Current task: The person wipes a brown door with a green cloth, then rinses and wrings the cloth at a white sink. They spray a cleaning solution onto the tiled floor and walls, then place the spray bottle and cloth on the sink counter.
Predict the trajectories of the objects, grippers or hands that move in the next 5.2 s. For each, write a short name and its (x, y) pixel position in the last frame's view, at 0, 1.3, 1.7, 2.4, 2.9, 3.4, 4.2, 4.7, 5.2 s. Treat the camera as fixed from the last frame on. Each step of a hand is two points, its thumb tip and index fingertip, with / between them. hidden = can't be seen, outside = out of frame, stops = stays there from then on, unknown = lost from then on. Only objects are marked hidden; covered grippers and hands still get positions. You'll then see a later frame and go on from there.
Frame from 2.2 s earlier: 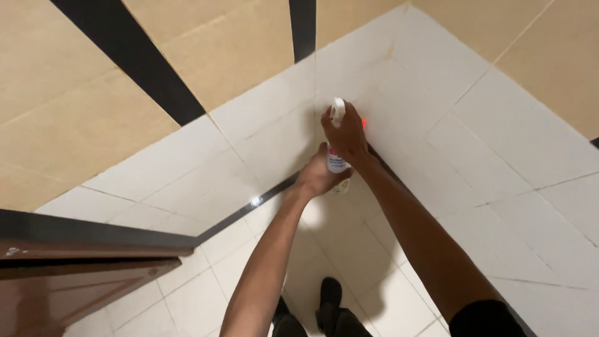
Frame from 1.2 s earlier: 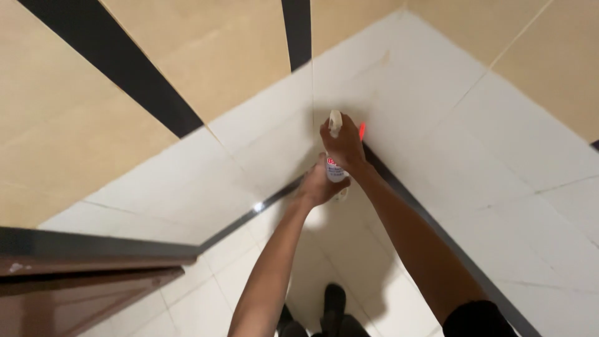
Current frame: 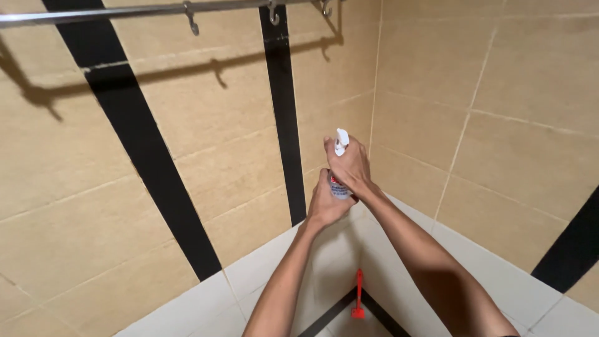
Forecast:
clear spray bottle with white trigger: (339, 180) (356, 223) (356, 236) (349, 271) (347, 293) (344, 296) (323, 310) (263, 335) outside
left hand: (359, 198)/(337, 177) (365, 234)/(353, 221) (367, 245)/(354, 233) (359, 281)/(348, 268) (357, 306)/(346, 292) (355, 306)/(343, 294) (336, 321)/(319, 296) outside/(264, 321) outside
right hand: (327, 139)/(336, 150) (346, 195)/(351, 197) (346, 209)/(351, 215) (338, 247)/(343, 253) (335, 270)/(341, 270) (333, 271)/(337, 275) (310, 276)/(316, 281) (244, 297)/(248, 291) outside

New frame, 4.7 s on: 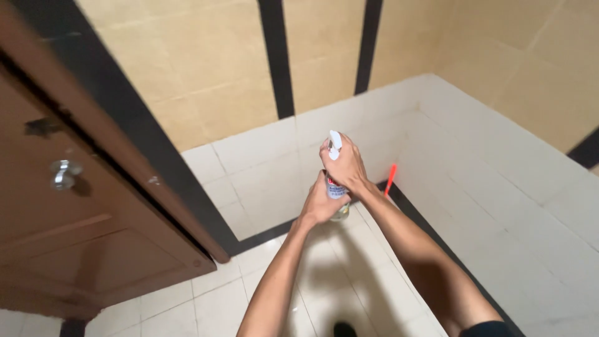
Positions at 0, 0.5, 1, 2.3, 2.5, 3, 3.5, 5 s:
clear spray bottle with white trigger: (336, 183) (240, 201) (80, 295) hidden hidden hidden hidden hidden
left hand: (351, 197)/(334, 176) (261, 211)/(241, 189) (107, 295)/(67, 279) unknown
right hand: (325, 148)/(327, 145) (216, 174)/(221, 165) (36, 284)/(34, 263) unknown

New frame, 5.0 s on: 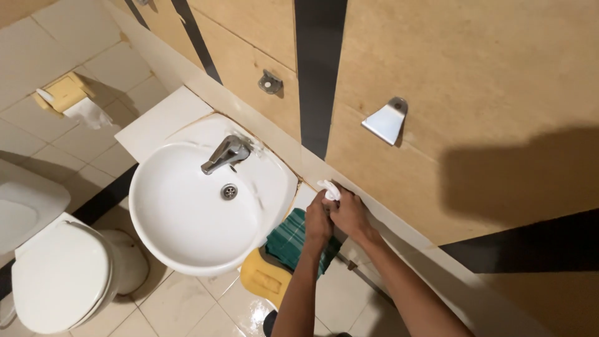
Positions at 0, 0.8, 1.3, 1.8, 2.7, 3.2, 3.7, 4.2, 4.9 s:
left hand: (331, 204)/(329, 190) (327, 200)/(326, 188) (325, 204)/(323, 189) (325, 204)/(322, 190) (325, 207)/(323, 190) (328, 218)/(321, 194) (334, 223)/(319, 195) (330, 224)/(310, 194) (317, 240)/(317, 199)
right hand: (327, 201)/(331, 183) (323, 199)/(326, 181) (322, 201)/(325, 181) (323, 203)/(324, 182) (322, 202)/(326, 187) (323, 210)/(325, 195) (333, 209)/(338, 195) (333, 225)/(350, 201) (327, 247)/(344, 205)

